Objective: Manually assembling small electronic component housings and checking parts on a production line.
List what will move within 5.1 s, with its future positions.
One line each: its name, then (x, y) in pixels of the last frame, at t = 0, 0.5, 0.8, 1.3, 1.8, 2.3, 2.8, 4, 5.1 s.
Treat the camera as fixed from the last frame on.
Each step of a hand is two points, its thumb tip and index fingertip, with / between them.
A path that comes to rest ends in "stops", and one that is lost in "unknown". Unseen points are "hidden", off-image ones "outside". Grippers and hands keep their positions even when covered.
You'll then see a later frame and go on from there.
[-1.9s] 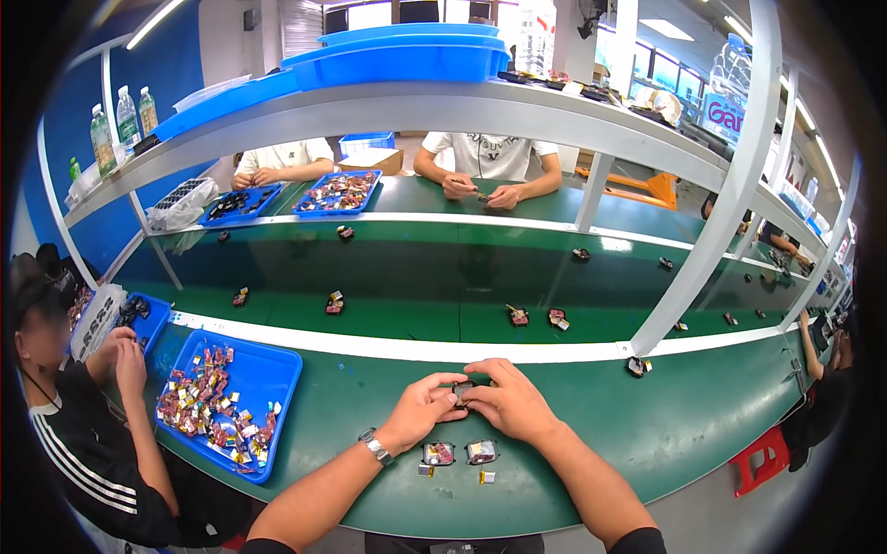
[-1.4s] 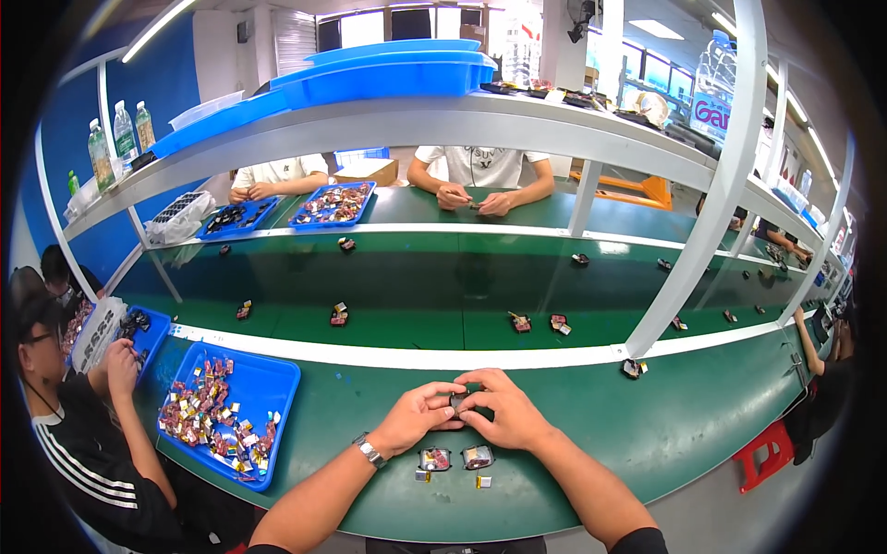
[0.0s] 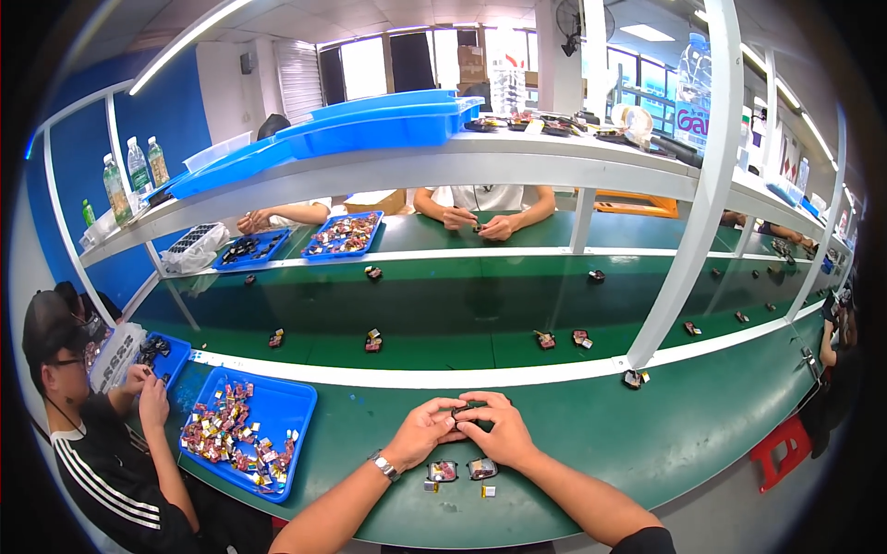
black housing with circuit board and battery: (463, 414) (462, 414) (459, 417) (457, 414) (455, 413) (457, 411) (479, 382) (568, 330) (568, 330)
black housing with circuit board and battery: (545, 339) (545, 339) (545, 339) (545, 339) (545, 339) (545, 339) (545, 339) (496, 385) (473, 402)
left hand: (453, 417)/(463, 406) (450, 417)/(460, 405) (449, 418)/(458, 407) (447, 416)/(453, 402) (449, 416)/(456, 401) (452, 418)/(459, 403) (444, 407)/(442, 383) (447, 407)/(460, 403) (459, 419)/(465, 405)
right hand: (465, 426)/(458, 417) (463, 425)/(458, 417) (460, 429)/(456, 417) (460, 427)/(453, 416) (465, 423)/(460, 412) (467, 427)/(462, 414) (477, 381)/(476, 367) (511, 400)/(516, 360) (478, 430)/(476, 420)

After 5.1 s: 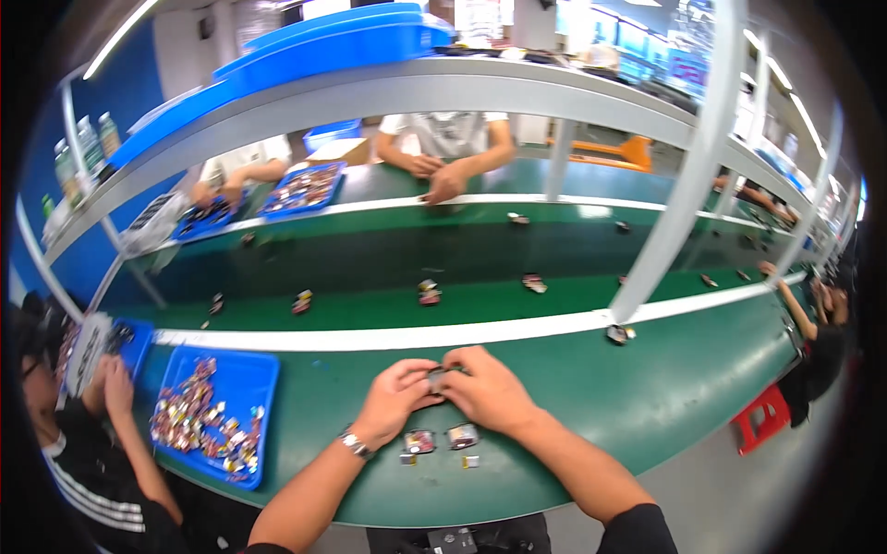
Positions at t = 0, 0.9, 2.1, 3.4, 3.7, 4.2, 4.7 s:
black housing with circuit board and battery: (437, 381) (423, 389) (490, 373) (465, 373) (456, 372) (417, 374) (414, 380)
left hand: (427, 383)/(432, 366) (424, 392)/(433, 372) (403, 386)/(402, 369) (415, 388)/(421, 373) (417, 386)/(423, 371) stops
right hand: (448, 395)/(445, 384) (441, 395)/(437, 390) (417, 399)/(415, 387) (434, 399)/(429, 386) (432, 397)/(427, 386) (437, 390)/(432, 379) (439, 389)/(435, 381)

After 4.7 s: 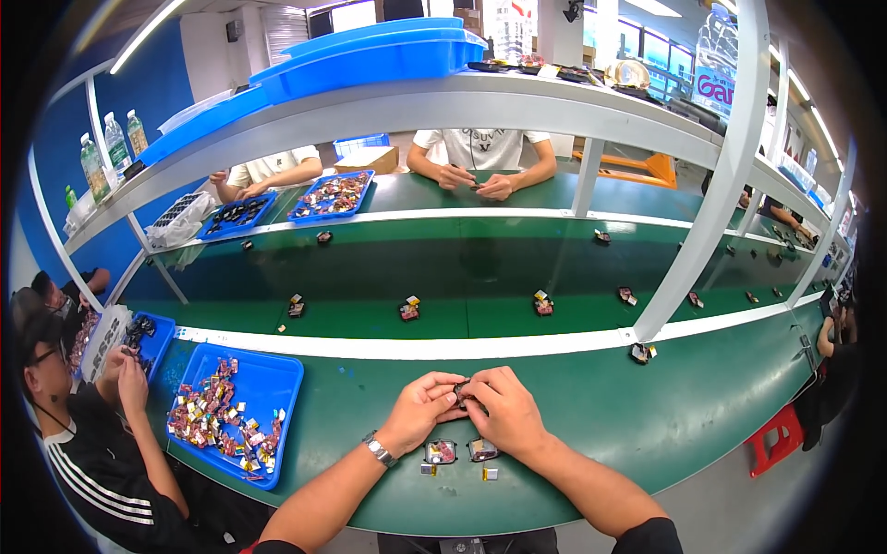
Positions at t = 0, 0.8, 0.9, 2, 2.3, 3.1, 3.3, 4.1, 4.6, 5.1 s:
black housing with circuit board and battery: (462, 392) (460, 393) (462, 393) (464, 393) (460, 396) (514, 331) (540, 303) (563, 304) (588, 306) (588, 306)
black housing with circuit board and battery: (543, 305) (543, 305) (543, 305) (543, 305) (543, 305) (543, 305) (543, 305) (625, 316) (502, 410) (470, 391)
left hand: (453, 393)/(461, 381) (452, 393)/(461, 380) (453, 393)/(461, 380) (452, 397)/(459, 381) (449, 397)/(457, 385) (434, 385)/(432, 358) (446, 391)/(450, 373) (431, 378)/(439, 373) (439, 385)/(457, 379) (452, 394)/(461, 375)
right hand: (471, 400)/(467, 392) (469, 399)/(464, 390) (469, 399)/(465, 390) (465, 399)/(464, 391) (462, 404)/(461, 393) (488, 335)/(492, 319) (518, 314)/(524, 300) (542, 319)/(558, 294) (466, 415)/(459, 360) (473, 397)/(466, 384)

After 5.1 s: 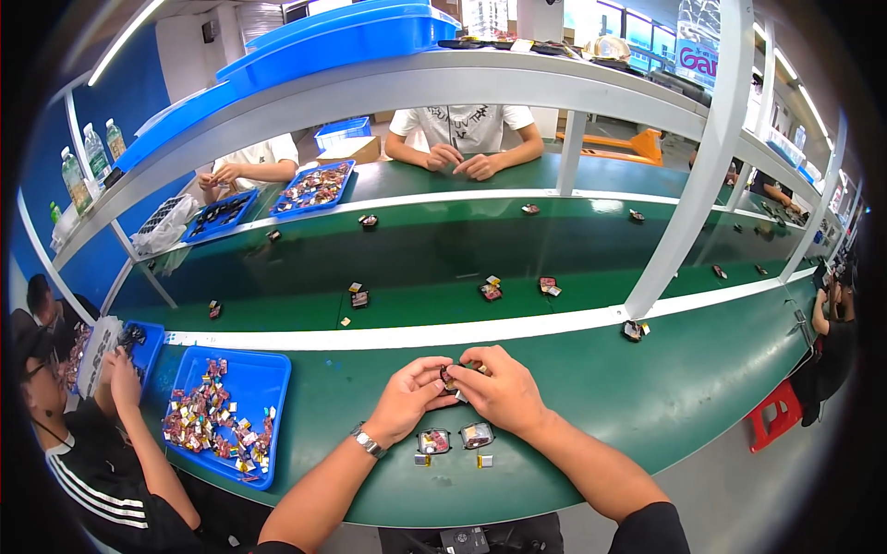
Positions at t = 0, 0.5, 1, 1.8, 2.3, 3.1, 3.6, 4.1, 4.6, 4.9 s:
right hand: (463, 383)/(454, 370) (469, 390)/(467, 385) (467, 394)/(465, 387) (462, 396)/(461, 389) (461, 395)/(459, 388) (460, 393)/(455, 384) stops

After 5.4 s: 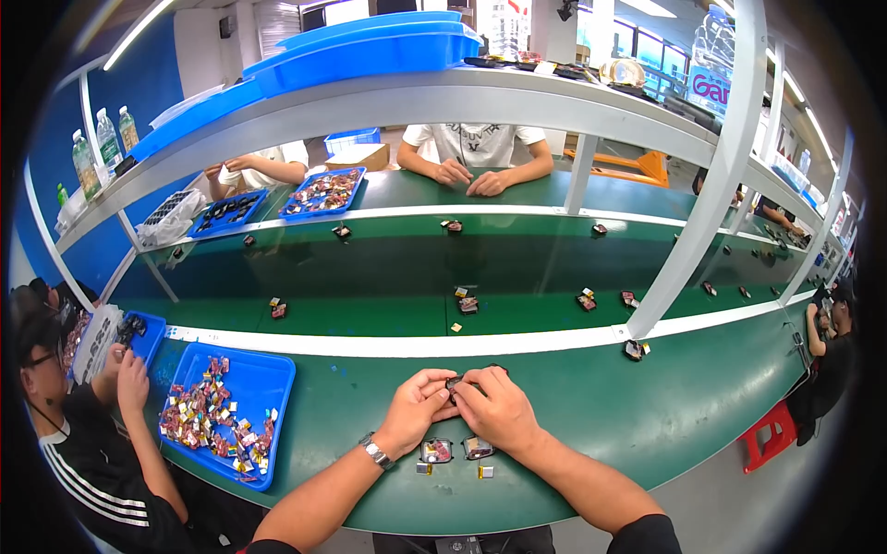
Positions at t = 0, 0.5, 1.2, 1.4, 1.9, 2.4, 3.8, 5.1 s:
black housing with circuit board and battery: (453, 386) (459, 394) (550, 332) (563, 303) (597, 288) stops
black housing with circuit board and battery: (586, 301) (586, 301) (586, 301) (586, 301) (600, 285) (443, 385) (417, 360) (424, 360)
left hand: (445, 390)/(453, 377) (448, 390)/(455, 379) (433, 382)/(436, 368) (438, 389)/(443, 376) (441, 391)/(447, 379) (434, 380)/(454, 380) (430, 375)/(434, 354) (429, 380)/(435, 357)
right hand: (462, 396)/(461, 389) (461, 397)/(459, 389) (512, 328)/(515, 321) (551, 301)/(557, 295) (602, 300)/(616, 288) (466, 408)/(453, 367) (436, 383)/(441, 358) (450, 378)/(439, 365)

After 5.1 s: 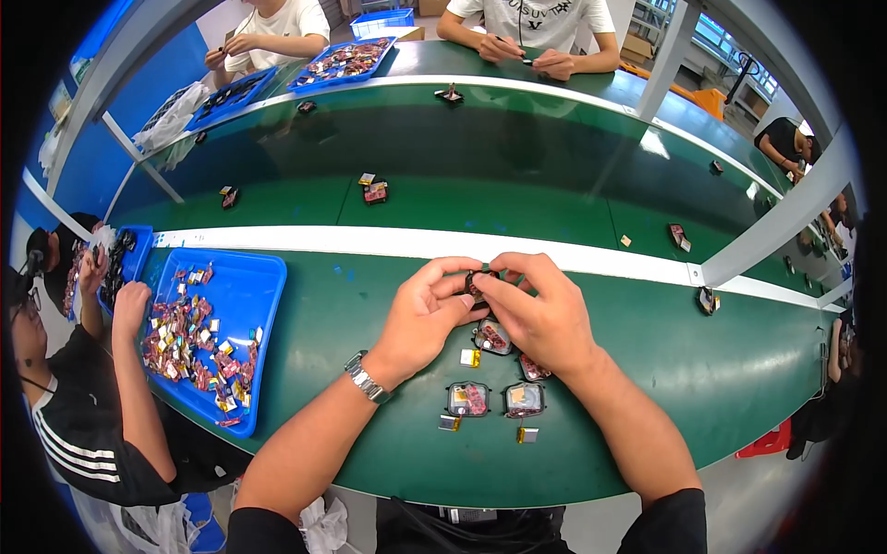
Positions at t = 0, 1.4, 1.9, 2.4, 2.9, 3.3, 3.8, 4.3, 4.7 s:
right hand: (499, 298)/(487, 280) (486, 313)/(486, 303) (477, 311)/(474, 296) (480, 309)/(475, 295) (481, 311)/(473, 293) (486, 313)/(478, 291) (488, 307)/(488, 292) (494, 304)/(493, 289) (483, 309)/(486, 283)

